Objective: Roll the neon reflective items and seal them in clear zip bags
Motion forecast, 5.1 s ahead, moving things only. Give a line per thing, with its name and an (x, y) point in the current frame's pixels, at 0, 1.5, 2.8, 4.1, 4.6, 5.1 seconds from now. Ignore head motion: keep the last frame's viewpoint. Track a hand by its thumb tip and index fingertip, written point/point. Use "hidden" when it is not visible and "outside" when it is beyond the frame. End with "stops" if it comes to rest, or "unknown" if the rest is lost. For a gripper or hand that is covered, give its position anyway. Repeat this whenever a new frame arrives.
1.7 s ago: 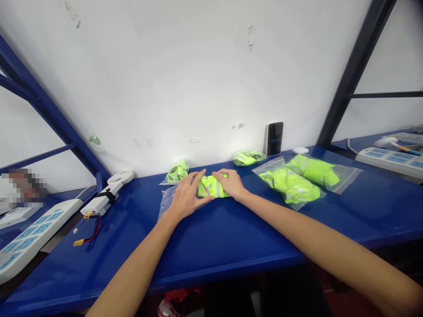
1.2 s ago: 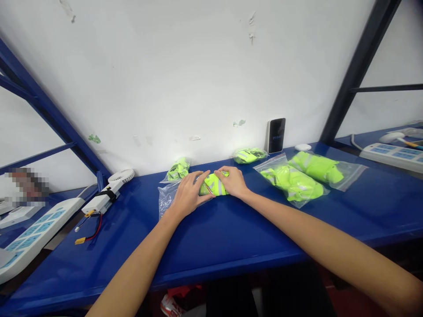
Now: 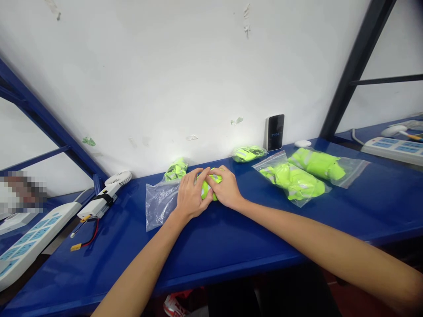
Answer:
neon yellow reflective vest: (210, 186) (203, 193) (204, 193) (210, 199) (200, 198) (198, 196)
clear zip bag: (171, 201) (179, 212) (187, 207) (196, 199) (200, 198) (205, 195)
left hand: (211, 189)/(209, 169) (209, 205)/(204, 196) (206, 198)/(201, 173) (214, 216)/(212, 181) (219, 210)/(215, 178) (223, 203)/(221, 177)
right hand: (206, 175)/(205, 176) (202, 195)/(201, 194) (206, 193)/(199, 173) (213, 200)/(207, 189) (202, 197)/(203, 181) unknown

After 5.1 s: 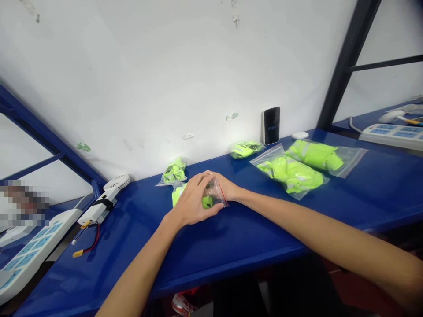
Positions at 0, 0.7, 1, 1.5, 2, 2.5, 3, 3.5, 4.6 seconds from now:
left hand: (219, 202)/(216, 176) (210, 179)/(212, 185) (210, 179)/(210, 186) (209, 178)/(207, 185) (209, 178)/(208, 184) (209, 177)/(208, 184) (209, 178)/(208, 185) stops

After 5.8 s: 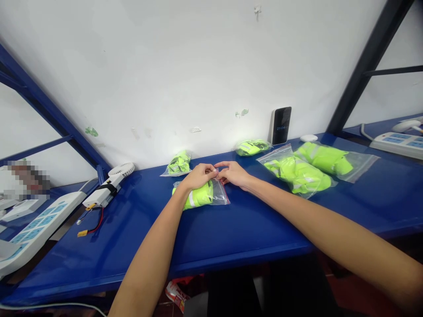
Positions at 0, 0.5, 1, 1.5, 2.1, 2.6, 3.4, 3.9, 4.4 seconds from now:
left hand: (219, 173)/(217, 177) (216, 172)/(212, 175) (216, 171)/(215, 175) (216, 171)/(215, 175) (216, 171)/(215, 175) (216, 170)/(215, 174) (216, 171)/(214, 175) (215, 170)/(214, 174) (205, 164)/(205, 168)
right hand: (216, 178)/(214, 168) (218, 182)/(212, 169) (219, 187)/(210, 169) (218, 185)/(212, 170) (218, 186)/(212, 170) (217, 186)/(212, 173) (218, 187)/(212, 173) (221, 190)/(212, 171) (217, 182)/(215, 182)

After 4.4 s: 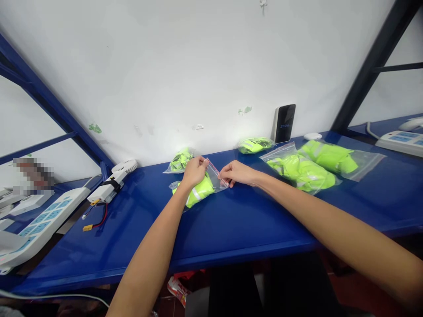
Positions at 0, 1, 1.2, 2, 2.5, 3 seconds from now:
neon yellow reflective vest: (197, 189) (190, 197) (191, 198) (205, 198) stops
clear zip bag: (201, 186) (192, 196) (192, 196) (207, 197) (209, 199) (211, 197)
left hand: (207, 161)/(207, 166) (208, 174)/(209, 177) (204, 172)/(199, 176) (209, 170)/(200, 172) (211, 164)/(206, 177) (211, 164)/(213, 167)

